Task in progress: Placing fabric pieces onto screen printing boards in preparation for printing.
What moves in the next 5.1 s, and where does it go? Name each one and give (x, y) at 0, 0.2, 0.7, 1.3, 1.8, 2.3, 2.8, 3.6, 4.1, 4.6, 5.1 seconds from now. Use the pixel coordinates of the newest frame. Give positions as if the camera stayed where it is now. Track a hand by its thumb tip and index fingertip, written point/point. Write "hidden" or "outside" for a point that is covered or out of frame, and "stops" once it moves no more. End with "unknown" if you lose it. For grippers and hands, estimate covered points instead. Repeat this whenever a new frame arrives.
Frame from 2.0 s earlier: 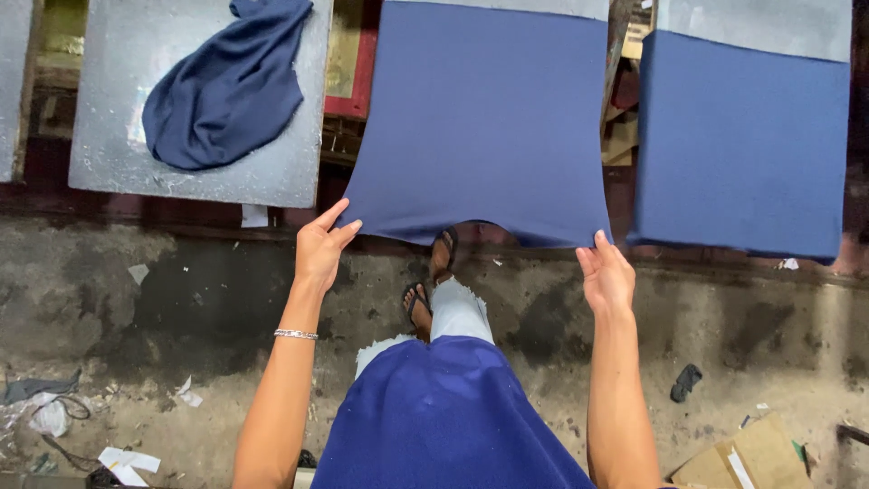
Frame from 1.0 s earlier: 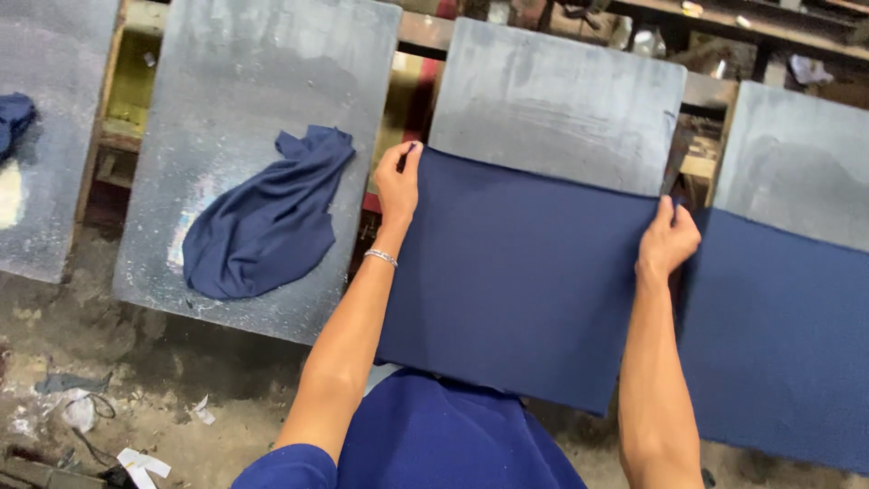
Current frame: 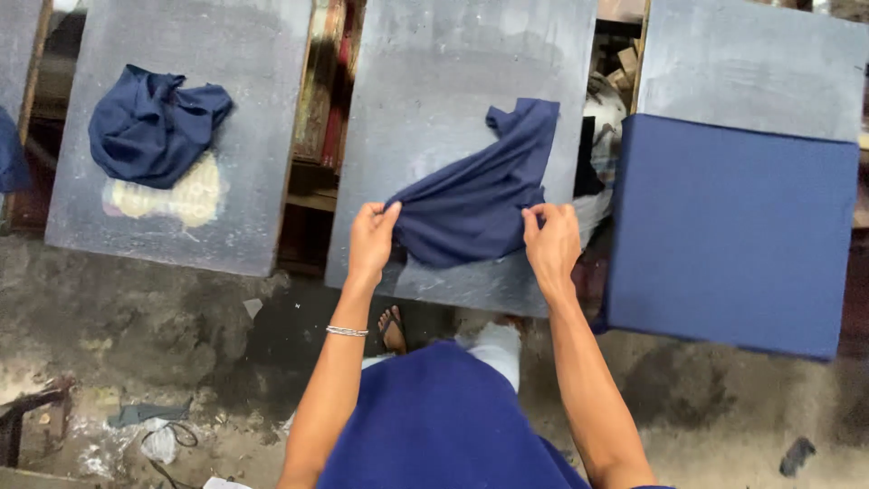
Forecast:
navy fabric piece: (475, 197) (448, 194) (431, 270) (395, 249) (424, 212) outside (475, 48) (449, 203) (456, 187) (467, 194) (472, 204)
left hand: (396, 203)/(393, 209) (350, 214)/(366, 220) (336, 259)/(350, 254) (362, 350)/(372, 342) (276, 234)/(264, 235) outside (361, 95)/(352, 79) (324, 292)/(311, 263) (317, 261)/(308, 246) (342, 76)/(339, 77) (336, 86)/(338, 78)
right hand: (527, 209)/(537, 209) (539, 237)/(539, 241) (477, 349)/(469, 367) (410, 293)/(391, 296) (575, 186)/(572, 188) outside (585, 132)/(591, 127) (565, 323)/(564, 324) (573, 279)/(585, 279) (609, 95)/(609, 97) (612, 102)/(612, 114)

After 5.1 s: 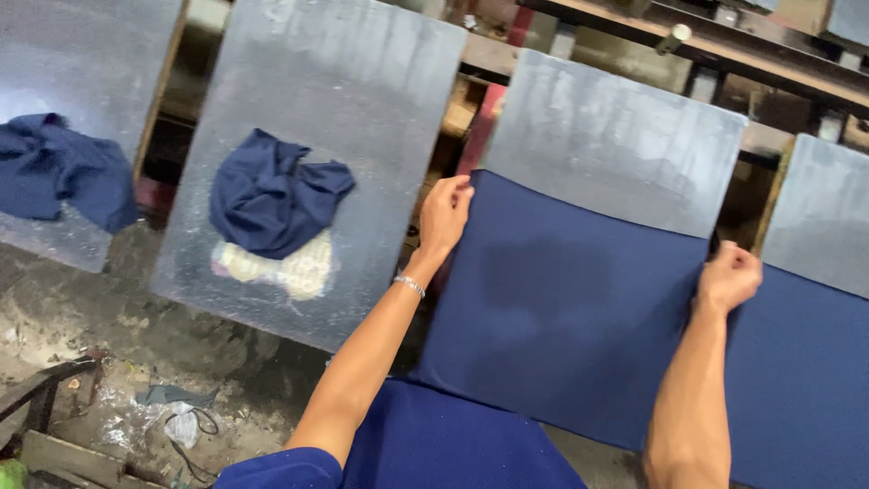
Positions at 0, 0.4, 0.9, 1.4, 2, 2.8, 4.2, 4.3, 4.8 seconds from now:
navy fabric piece: (563, 310) (616, 300) stops
navy fabric piece: (276, 193) (276, 193) (237, 227) (204, 271) (158, 153) (290, 89) (285, 224) (295, 223) (313, 234)
left hand: (465, 191)/(466, 181) (211, 203)/(201, 203) (222, 304)/(234, 317) (134, 330)/(141, 344) outside (175, 114)/(160, 78) (128, 221)/(135, 207) (150, 153)/(168, 152) (188, 100)/(196, 101)
right hand: (728, 240)/(723, 249) (394, 238)/(394, 225) (207, 306)/(210, 320) (213, 282)/(213, 293) (373, 61)/(368, 68) (389, 179)/(392, 193) (401, 276)/(408, 280) (420, 216)/(430, 223) (474, 164)/(470, 178)

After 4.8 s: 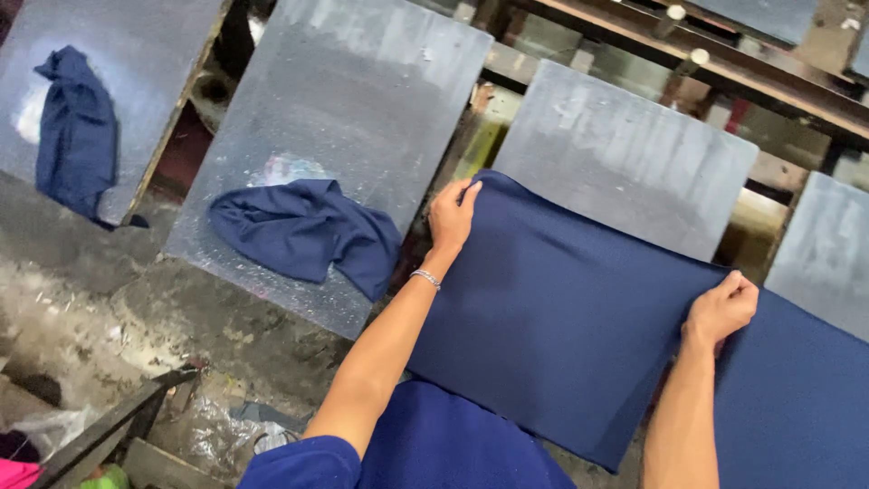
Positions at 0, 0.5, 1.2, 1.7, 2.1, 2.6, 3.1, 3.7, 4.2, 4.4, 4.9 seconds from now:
navy fabric piece: (310, 231) (310, 231) (255, 263) (204, 301) (236, 78) (318, 36) (321, 132) (275, 204) (305, 200) (305, 205) (327, 217)
left hand: (477, 187)/(474, 185) (353, 237)/(347, 228) (138, 300)/(123, 315) (41, 272)/(63, 263) outside (173, 18)/(171, 6) (184, 170)/(178, 147) (128, 253)/(128, 230) (140, 221)/(139, 203) (189, 118)/(202, 119) (232, 71)/(232, 73)
right hand: (740, 276)/(726, 286) (565, 264)/(560, 262) (299, 343)/(295, 342) (288, 367)/(290, 369) (428, 33)/(415, 53) (421, 117)/(424, 125) (389, 260)/(396, 264) (336, 345)/(342, 351) (368, 311)/(379, 317) (397, 215)/(409, 229) (470, 167)/(474, 171)

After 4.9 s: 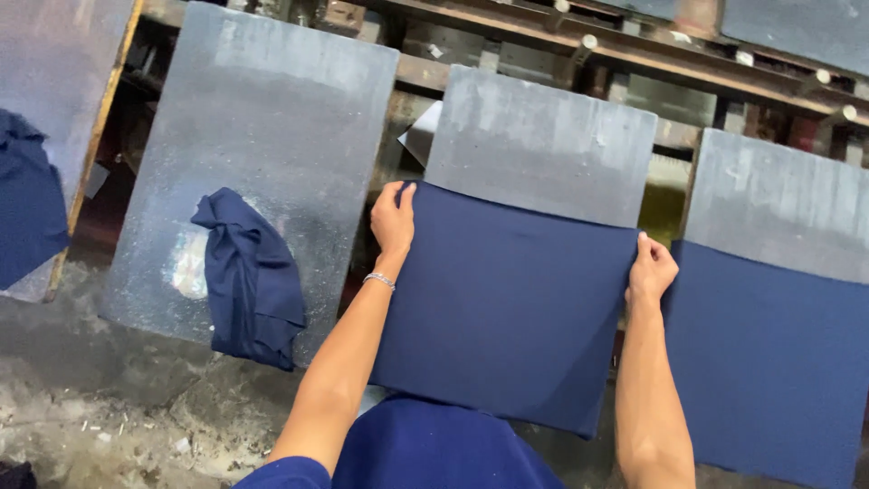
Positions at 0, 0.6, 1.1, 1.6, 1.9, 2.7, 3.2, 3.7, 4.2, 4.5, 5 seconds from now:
navy fabric piece: (253, 278) (253, 278) (170, 293) outside outside (44, 244) (208, 304) (233, 166) (159, 9) (254, 109) (243, 181)
left hand: (413, 187)/(406, 187) (213, 228)/(187, 223) (47, 225)/(49, 225) outside outside outside (125, 283)/(178, 289) (107, 9)/(124, 10) outside (130, 131)/(136, 130) (104, 229)/(111, 226)
right hand: (642, 234)/(644, 236) (345, 300)/(358, 296) (248, 275)/(255, 272) outside outside (83, 336)/(118, 324) (132, 384)/(152, 367) (276, 135)/(275, 129) (310, 69)/(320, 70) (361, 192)/(380, 186) (332, 298)/(346, 297)

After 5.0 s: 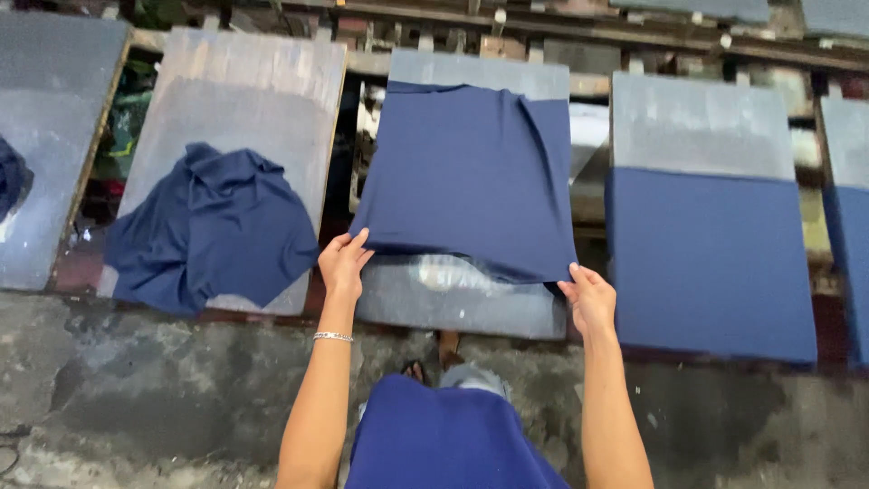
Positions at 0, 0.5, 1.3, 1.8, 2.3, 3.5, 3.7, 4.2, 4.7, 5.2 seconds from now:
navy fabric piece: (468, 179) (467, 239) (467, 245) (470, 250) (460, 239) stops
navy fabric piece: (210, 231) (210, 231) (210, 231) (210, 231) (210, 231) (54, 254) outside (97, 130) (168, 14) (213, 117)
left hand: (367, 231)/(356, 234) (352, 328)/(344, 331) (379, 149)/(366, 146) (373, 136)/(372, 141) (215, 166)/(213, 158) (16, 310)/(5, 249) outside outside (47, 26)/(56, 7) (111, 159)/(107, 153)
right hand: (573, 266)/(575, 267) (582, 339)/(582, 343) (568, 170)/(570, 172) (580, 161)/(587, 165) (470, 176)/(469, 178) outside outside outside (273, 42)/(289, 57) (292, 185)/(304, 173)

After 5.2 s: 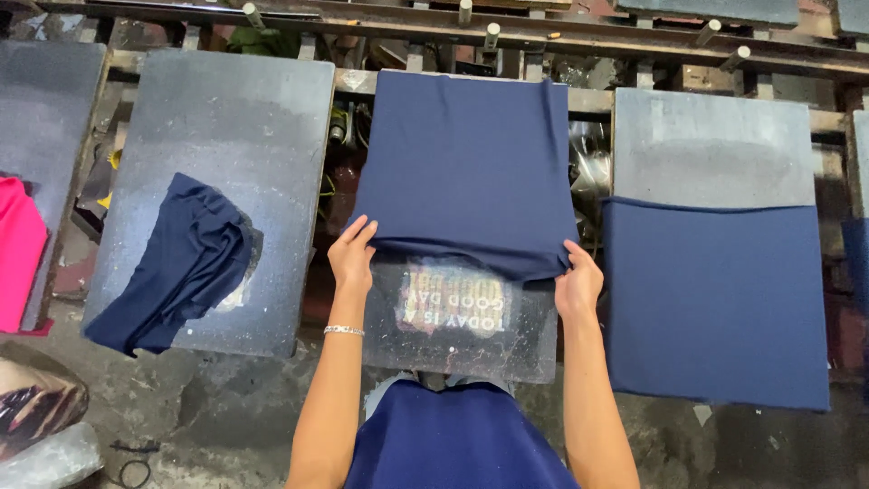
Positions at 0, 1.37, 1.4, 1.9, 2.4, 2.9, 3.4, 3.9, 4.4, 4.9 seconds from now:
navy fabric piece: (468, 174) (459, 268) (462, 266) (459, 262) (458, 272) stops
navy fabric piece: (183, 262) (183, 262) (183, 262) (183, 262) (183, 262) (183, 262) (183, 262) (186, 268) (4, 360) outside
left hand: (377, 224)/(363, 214) (343, 377)/(329, 363) (343, 379)/(328, 364) (336, 349)/(324, 336) (353, 179)/(353, 173) (337, 183)/(334, 174) (101, 328)/(78, 325) (20, 300)/(28, 304) outside outside
right hand: (569, 250)/(570, 234) (563, 388)/(578, 382) (564, 389)/(580, 383) (566, 350)/(574, 347) (576, 191)/(585, 191) (580, 188)/(584, 195) (181, 324)/(194, 335) (231, 296)/(242, 303) outside (92, 367)/(109, 382)

